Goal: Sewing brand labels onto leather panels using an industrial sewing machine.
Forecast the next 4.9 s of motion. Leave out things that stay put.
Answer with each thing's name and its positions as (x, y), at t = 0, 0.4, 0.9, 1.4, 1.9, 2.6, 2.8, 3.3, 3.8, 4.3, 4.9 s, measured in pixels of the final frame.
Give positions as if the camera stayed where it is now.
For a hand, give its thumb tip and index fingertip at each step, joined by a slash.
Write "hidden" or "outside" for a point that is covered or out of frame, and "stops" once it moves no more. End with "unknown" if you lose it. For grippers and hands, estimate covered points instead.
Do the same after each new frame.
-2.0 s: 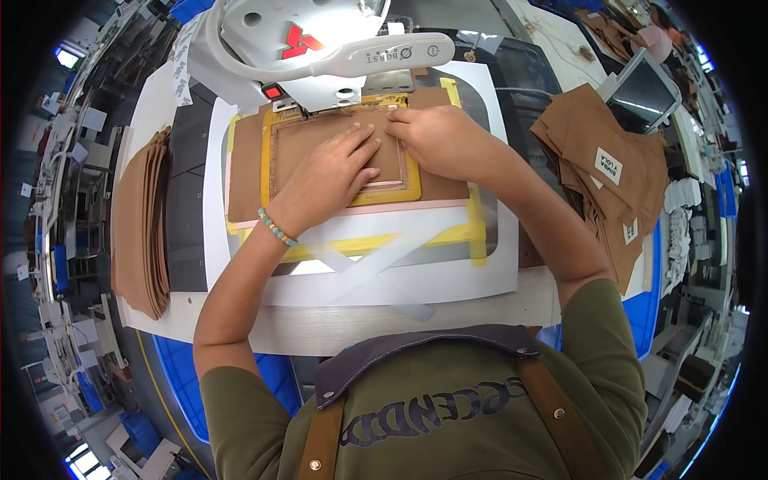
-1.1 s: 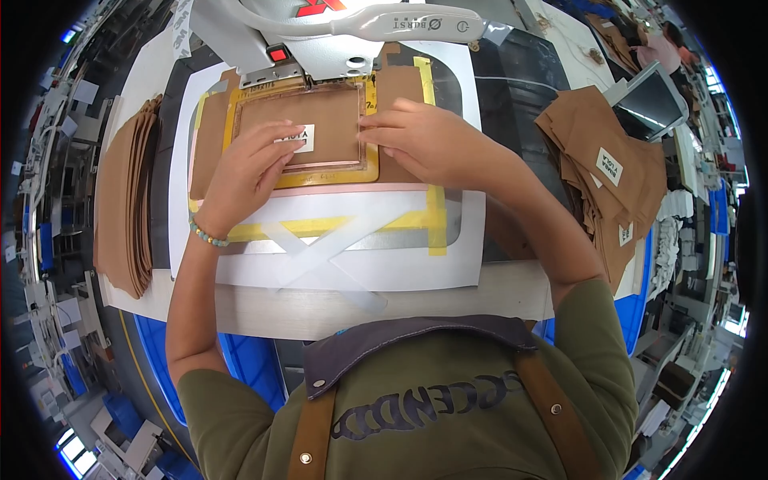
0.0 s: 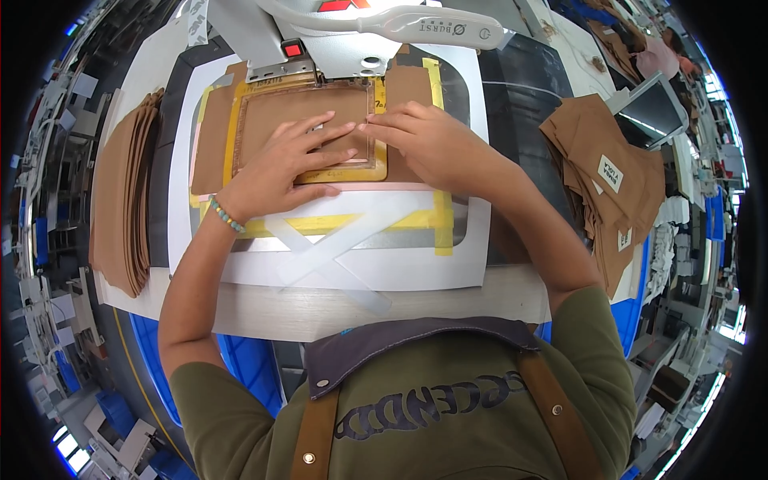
brown leather panel: (312, 130) (315, 121) (319, 98) (325, 85) (329, 87) (329, 87) (329, 87) (422, 74) (413, 79) (438, 68) (162, 244)
white brand label: (305, 130) hidden hidden hidden (302, 80) (302, 80) (302, 80) (302, 80) (427, 80) (443, 75) (174, 261)
translucent plastic strip: (326, 264) (326, 264) (326, 264) (326, 264) (311, 220) (468, 182) (475, 169) (501, 157) (493, 145) (507, 126) (521, 119)
translucent plastic strip: (340, 240) (340, 240) (340, 240) (340, 240) (340, 240) (340, 240) (358, 193) (401, 168) stops
left hand: (333, 194)/(354, 156) (332, 181)/(353, 148) (338, 148)/(352, 121) (334, 118)/(344, 93) (256, 103)/(262, 82) (240, 98)/(241, 74) (270, 93)/(272, 67) (314, 80)/(296, 69) (290, 72)/(271, 65) (357, 67)/(360, 53) (142, 332)/(115, 322)
right hand: (402, 149)/(366, 127) (458, 130)/(437, 98) (457, 124)/(442, 100) (451, 125)/(437, 109) (370, 296)/(340, 284) (393, 220)/(382, 181) (368, 261)/(351, 202) (507, 171)/(519, 149) (520, 156)/(519, 154) (525, 147)/(524, 138) (538, 136)/(530, 128)

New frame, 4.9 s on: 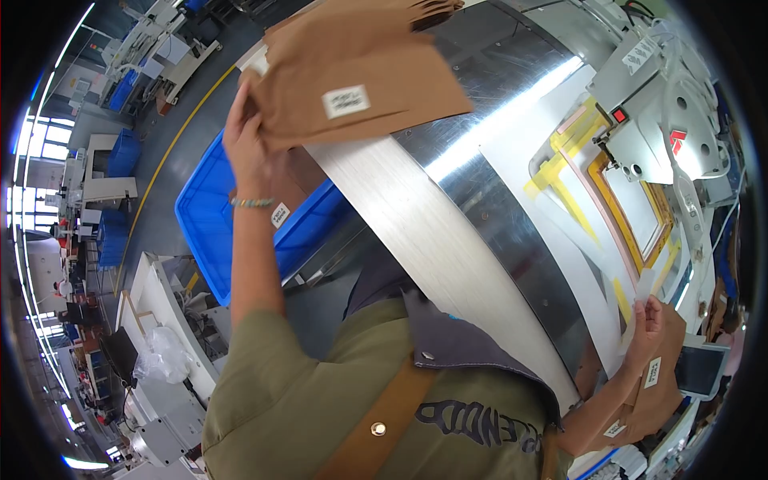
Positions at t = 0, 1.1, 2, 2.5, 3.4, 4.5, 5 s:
brown leather panel: (354, 82) (253, 209) hidden hidden hidden hidden hidden
white brand label: (346, 102) (263, 227) hidden hidden hidden hidden hidden
brown leather panel: hidden hidden hidden hidden hidden (326, 12) (443, 40)
translucent plastic strip: (644, 283) (651, 269) (610, 181) (627, 197) (623, 205) hidden hidden
left hand: (262, 112)/(249, 80) (221, 236)/(197, 239) (551, 187)/(569, 161) (564, 201)/(576, 163) (565, 195)/(577, 160) outside/(344, 2) (474, 79)/(495, 78)
right hand: (641, 304)/(641, 295) (658, 283)/(658, 278) (617, 202)/(613, 198) (646, 207)/(643, 204) (643, 242)/(637, 240) (661, 261)/(657, 253) (644, 246)/(642, 239)

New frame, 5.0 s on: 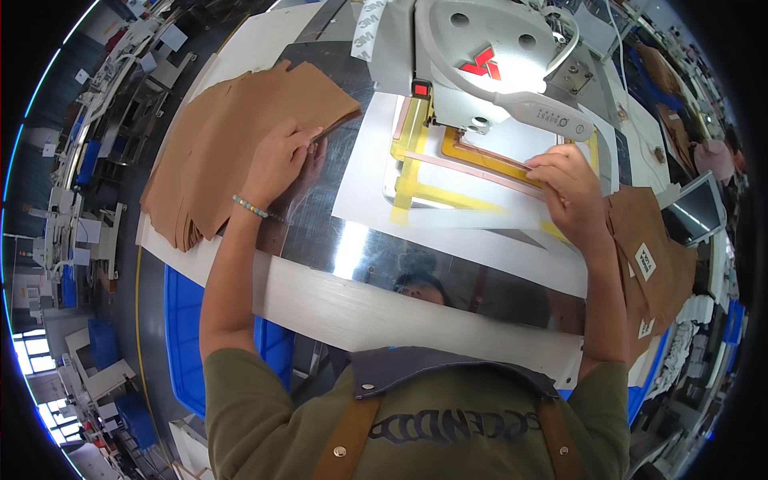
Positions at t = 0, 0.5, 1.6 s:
brown leather panel: (258, 132) (305, 139) (323, 139)
left hand: (304, 144)/(319, 129) (323, 143)/(331, 125) (264, 101)/(245, 95)
right hand: (546, 176)/(538, 172) (401, 166)/(396, 161) (429, 178)/(427, 174)

